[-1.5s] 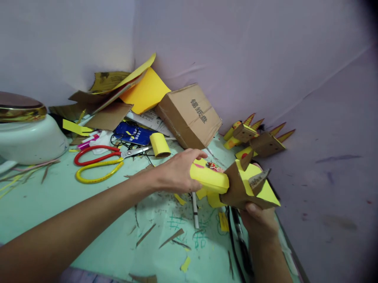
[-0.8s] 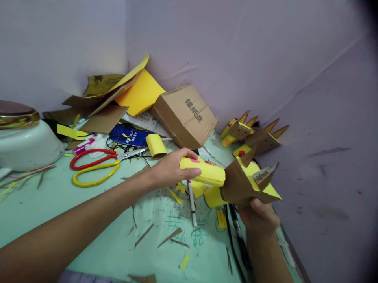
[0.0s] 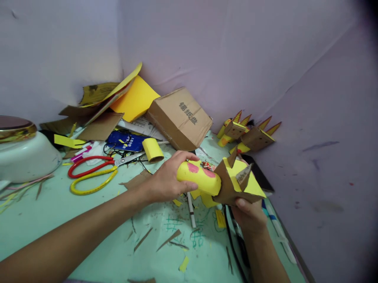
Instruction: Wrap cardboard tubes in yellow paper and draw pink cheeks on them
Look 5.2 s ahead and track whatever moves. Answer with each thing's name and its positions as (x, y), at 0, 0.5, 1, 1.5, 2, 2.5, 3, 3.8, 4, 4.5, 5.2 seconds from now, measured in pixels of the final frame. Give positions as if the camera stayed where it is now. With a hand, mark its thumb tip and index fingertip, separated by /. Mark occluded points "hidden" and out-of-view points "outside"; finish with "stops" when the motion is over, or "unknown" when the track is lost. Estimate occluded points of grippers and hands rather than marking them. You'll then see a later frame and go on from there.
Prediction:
yellow paper-wrapped tube with pink spots: (199, 178) (198, 174) (183, 163) (184, 167) (185, 169) (186, 171) (197, 185) (189, 172) (176, 163) (183, 176) (196, 196)
cardboard figure with pointed ears and yellow body: (236, 183) (238, 181) (237, 138) (231, 135) (244, 136) (243, 138) (247, 140) stops
white marker with pink tip: (191, 208) (191, 208) (191, 208) (191, 208) (191, 208) (191, 208) (191, 208) (191, 208) (191, 208) (200, 203) (222, 184)
left hand: (197, 185)/(198, 161) (196, 180)/(194, 162) (187, 164)/(179, 154) (188, 168)/(179, 159) (188, 170)/(180, 160) (190, 172)/(182, 162) (199, 185)/(192, 175) (200, 189)/(194, 182) (186, 175)/(182, 169) (193, 194)/(188, 183) (196, 213)/(195, 192)
right hand: (239, 198)/(240, 167) (242, 193)/(244, 166) (235, 138)/(254, 125) (224, 135)/(246, 132) (234, 135)/(262, 137) (237, 136)/(269, 141) (213, 185)/(210, 169) (241, 179)/(238, 167) (232, 184)/(229, 184) (199, 197)/(199, 200) (208, 187)/(208, 175)

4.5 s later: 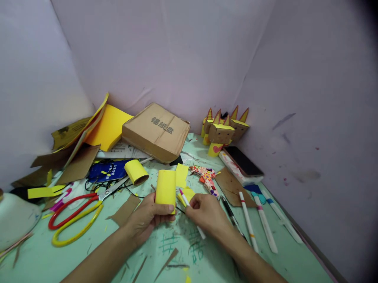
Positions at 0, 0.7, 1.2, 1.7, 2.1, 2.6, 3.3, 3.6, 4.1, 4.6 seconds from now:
yellow paper-wrapped tube with pink spots: (166, 192) (183, 208) (181, 202) (190, 206) (188, 219) (175, 200) (186, 211) (181, 207) (180, 202) (181, 203)
white marker with pink tip: (192, 213) (203, 188) (208, 186) (211, 185) (204, 186) (220, 189) (210, 191) (222, 192) (226, 200) (221, 193)
left hand: (178, 207)/(174, 197) (186, 227)/(183, 204) (183, 216)/(183, 207) (191, 229)/(183, 191) (196, 229)/(197, 222) (185, 208)/(184, 204) (195, 226)/(194, 214) (192, 217)/(190, 209) (192, 212)/(188, 204) (192, 210)/(188, 204)
right hand: (190, 207)/(191, 210) (189, 197)/(192, 182) (193, 192)/(192, 182) (196, 188)/(197, 182) (191, 198)/(189, 186) (221, 183)/(212, 172) (191, 197)/(200, 184) (209, 184)/(211, 181) (205, 190)/(203, 190) (203, 188)/(199, 191)

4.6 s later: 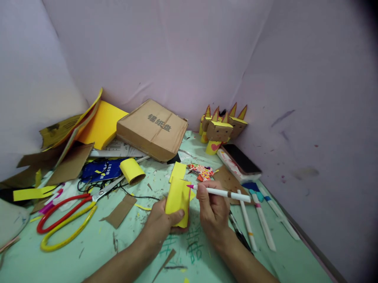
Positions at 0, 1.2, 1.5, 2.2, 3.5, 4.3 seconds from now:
yellow paper-wrapped tube with pink spots: (178, 203) (179, 203) (179, 203) (178, 201) (174, 194) (175, 195)
white marker with pink tip: (220, 193) (211, 193) (208, 193) (220, 193) (197, 201) (213, 195)
left hand: (190, 210)/(186, 204) (192, 210)/(186, 204) (191, 209)/(187, 203) (189, 214)/(186, 201) (186, 221)/(191, 197) (185, 220)/(188, 195)
right hand: (201, 187)/(197, 190) (193, 188)/(190, 189) (192, 190)/(189, 194) (199, 187)/(195, 191) (181, 201)/(179, 207) (195, 194)/(192, 201)

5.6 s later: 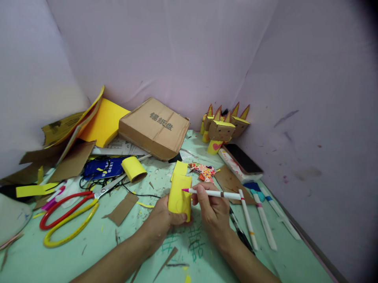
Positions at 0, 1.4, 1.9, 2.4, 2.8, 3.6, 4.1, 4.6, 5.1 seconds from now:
right hand: (198, 187)/(192, 192) (203, 182)/(196, 184) (199, 185)/(191, 187) (201, 183)/(195, 185) (198, 185)/(191, 186) (197, 185)/(191, 185) (199, 184)/(191, 185) (202, 183)/(195, 185) (202, 183)/(195, 186)

